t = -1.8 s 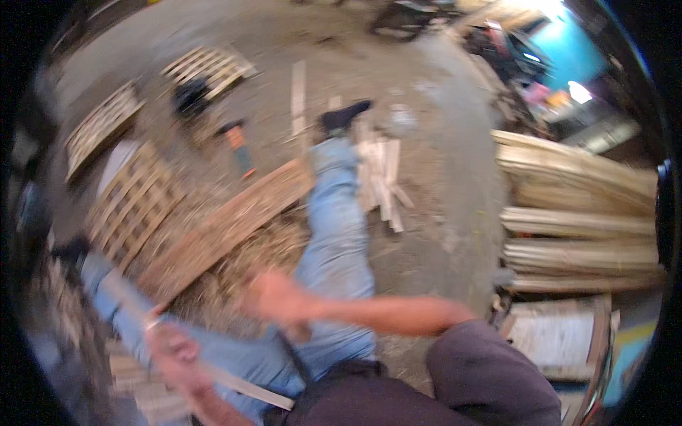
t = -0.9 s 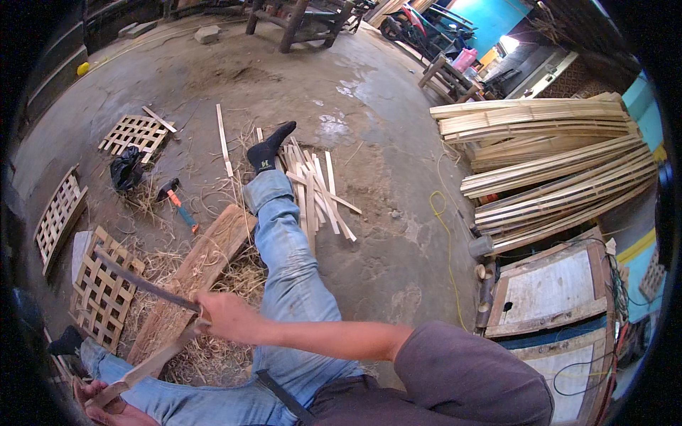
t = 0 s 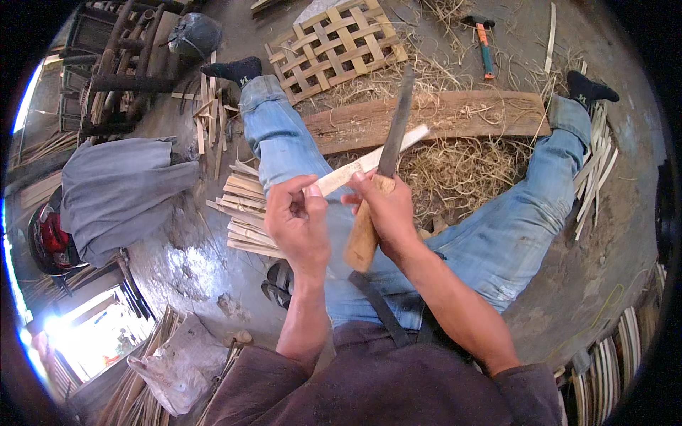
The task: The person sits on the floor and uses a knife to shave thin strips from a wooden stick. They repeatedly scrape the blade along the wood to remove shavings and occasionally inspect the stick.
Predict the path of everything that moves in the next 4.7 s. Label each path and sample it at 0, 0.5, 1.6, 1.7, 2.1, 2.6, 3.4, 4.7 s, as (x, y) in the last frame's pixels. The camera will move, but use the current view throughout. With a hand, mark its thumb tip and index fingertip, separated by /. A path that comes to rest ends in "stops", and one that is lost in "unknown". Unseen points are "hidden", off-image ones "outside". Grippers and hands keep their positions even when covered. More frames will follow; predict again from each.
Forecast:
flat pale bamboo strip: (364, 165) (377, 174) (374, 166) (364, 167) (385, 172) (397, 158) (400, 169) (407, 167)
long knife with wooden handle: (388, 160) (402, 166) (376, 231) (363, 231) (380, 216) (383, 247) (401, 231) (402, 232)
left hand: (309, 186)/(310, 178) (317, 216)/(332, 225) (320, 228)/(322, 225) (314, 220)/(318, 228) (338, 225)/(344, 237) (355, 233)/(360, 249) (368, 233)/(373, 247) (370, 231)/(376, 249)
right hand: (354, 178)/(362, 178) (368, 184)/(381, 177) (406, 246)/(406, 238) (401, 249)/(404, 238) (404, 249)/(409, 235) (418, 264)/(424, 252) (433, 256)/(438, 246) (452, 239)/(454, 231)

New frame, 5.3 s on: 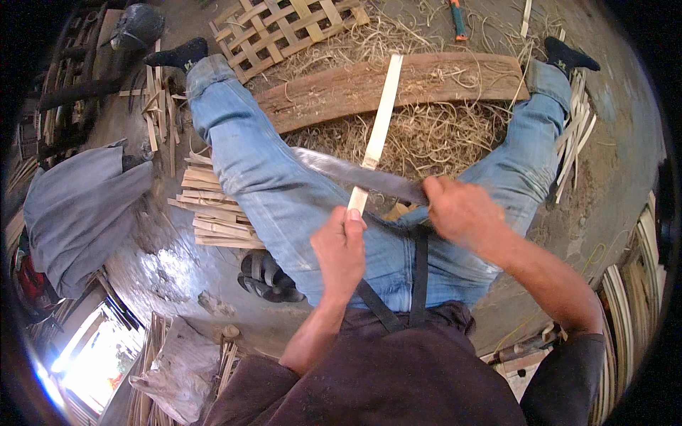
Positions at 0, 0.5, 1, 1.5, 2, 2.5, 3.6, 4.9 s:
flat pale bamboo strip: (375, 144) (380, 144) (380, 139) (378, 141) (375, 136) (367, 142) (380, 144) (397, 152)
long knife with wooden handle: (389, 185) (407, 171) (392, 213) (405, 183) (400, 180) (402, 194) (380, 214) (428, 135)
left hand: (350, 210)/(357, 227) (350, 224)/(353, 238) (343, 223)/(350, 237) (346, 221)/(356, 237) (346, 213)/(356, 231) (341, 218)/(350, 233) (342, 224)/(359, 237) (353, 225)/(365, 244)
right hand: (440, 202)/(438, 194) (456, 192)/(456, 186) (439, 222)/(443, 213) (453, 190)/(455, 184) (450, 189)/(452, 182) (451, 212)/(451, 203) (427, 238)/(431, 221) (464, 172)/(470, 164)

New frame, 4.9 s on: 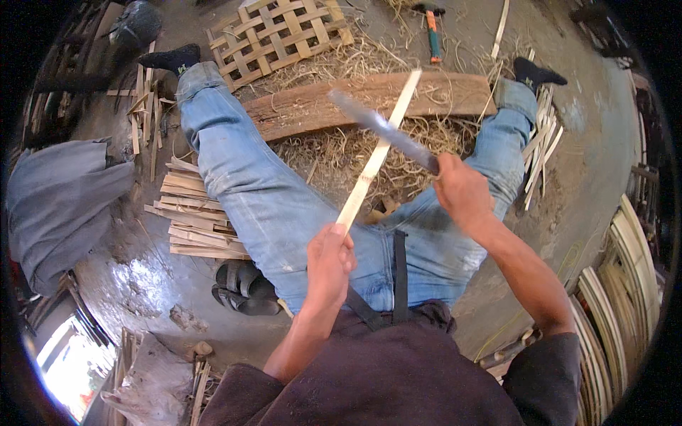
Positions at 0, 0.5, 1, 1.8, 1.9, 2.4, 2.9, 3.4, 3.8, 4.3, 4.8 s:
flat pale bamboo strip: (378, 155) (388, 138) (383, 182) (355, 126) (349, 141) (339, 169) (323, 153) (372, 186) (394, 186) (435, 198) (412, 165)
long knife with wooden handle: (405, 144) (422, 128) (423, 108) (388, 101) (380, 112) (409, 146) (407, 157) (412, 142) (423, 144) (498, 135) (466, 130)
left hand: (336, 223)/(347, 242) (348, 239)/(357, 247) (341, 219)/(345, 220) (350, 197)/(349, 179) (347, 198)/(347, 188) (329, 171)/(311, 151) (323, 165)/(336, 147) (375, 207)/(388, 216) (396, 216)/(407, 204) (429, 236)/(443, 220) (404, 223)/(415, 237)
right hand: (438, 177)/(444, 169) (384, 163)/(395, 153) (403, 164)/(418, 145) (360, 117)/(365, 120) (356, 127)/(359, 129) (389, 160)/(390, 165) (400, 187)/(407, 170) (451, 174)/(456, 165) (463, 176)/(467, 166) (450, 168)/(463, 157) (505, 166)/(508, 161)

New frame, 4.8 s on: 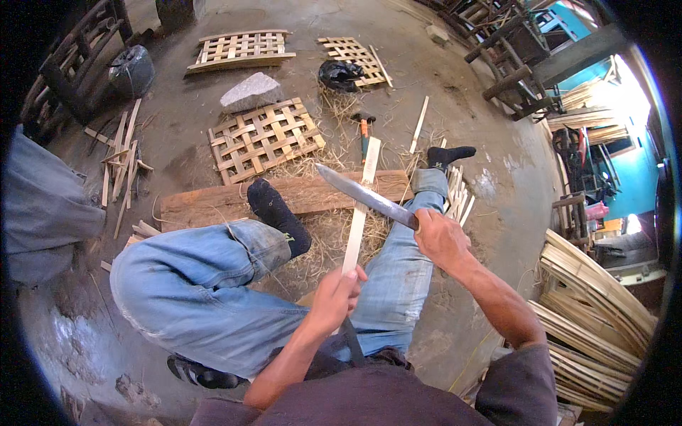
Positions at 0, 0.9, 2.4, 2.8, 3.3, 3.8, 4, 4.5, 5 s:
flat pale bamboo strip: (355, 234) (307, 213) (322, 109) (317, 160) (318, 165) (313, 173) (316, 177) (329, 188) (319, 193)
long knife with wooden handle: (389, 209) (432, 73) (338, 96) (349, 144) (345, 138) (369, 110) (354, 152) (334, 145) (328, 188)
left hand: (354, 274)/(362, 285) (309, 254)/(331, 256) (323, 152)/(331, 153) (314, 201)/(331, 216) (316, 198)/(329, 216) (316, 204)/(325, 218) (318, 207)/(328, 220) (333, 197)/(344, 202) (328, 203)/(331, 210)
right hand: (419, 228)/(420, 223) (419, 132)/(417, 108) (383, 134)/(387, 111) (390, 167)/(391, 153) (383, 139)/(385, 135) (392, 168)/(391, 164) (393, 156)/(393, 149) (333, 180)/(339, 171) (369, 186)/(368, 178)

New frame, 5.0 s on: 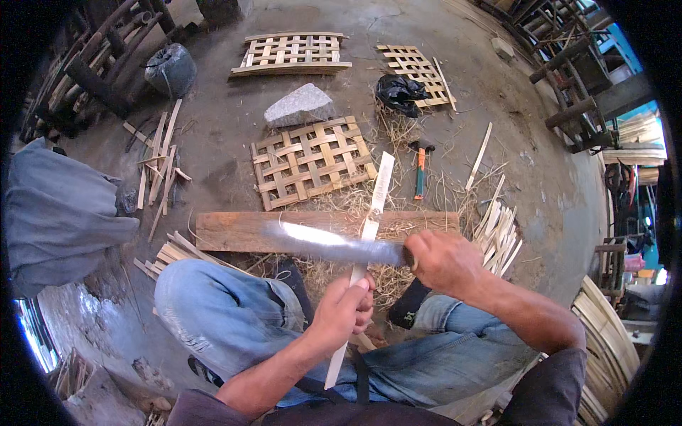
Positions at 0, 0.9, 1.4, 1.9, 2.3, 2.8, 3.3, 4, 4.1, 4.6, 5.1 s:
flat pale bamboo strip: (360, 268) (377, 227) (308, 211) (302, 246) (295, 249) (290, 250) (298, 249) (291, 248) stops
long knife with wooden handle: (373, 251) (397, 193) (356, 179) (346, 246) (311, 261) (287, 279) (297, 275) (323, 257) (316, 264) (285, 285) (281, 282)
left hand: (367, 281)/(370, 288) (364, 257)/(354, 237) (297, 179)/(296, 178) (269, 238)/(276, 233) (245, 261)/(262, 256) (235, 278)/(259, 274) (255, 292)/(272, 279) (235, 281)/(261, 261) (223, 283)/(255, 261) (222, 253)/(239, 247) (226, 259)/(241, 257)
right hand: (417, 257)/(418, 248) (374, 239)/(383, 210) (325, 226)/(340, 198) (352, 278)/(358, 265) (328, 294)/(333, 279) (312, 307)/(316, 295) (318, 294)/(321, 285) (335, 283)/(342, 278) (328, 291)/(335, 282) (305, 315)/(309, 298) (301, 317)/(306, 296)

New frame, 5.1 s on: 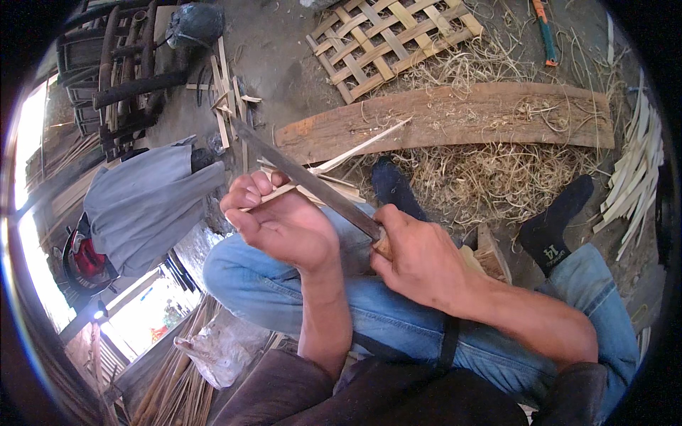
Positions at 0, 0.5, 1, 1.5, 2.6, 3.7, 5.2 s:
long knife with wooden handle: (346, 210) (353, 201) (350, 202) (371, 172) (413, 162) (377, 177) (395, 158)
left hand: (223, 220)/(252, 207) (227, 221)/(253, 204) (231, 223)/(254, 204) (227, 226)/(253, 207) (220, 229)/(249, 204) (217, 224)/(240, 199) (212, 201)/(227, 183)
right hand: (374, 258)/(384, 226) (383, 246)/(392, 215) (384, 245)/(393, 215) (400, 223)/(412, 202) (443, 197)/(451, 183) (405, 218)/(408, 193) (417, 187)/(426, 178)

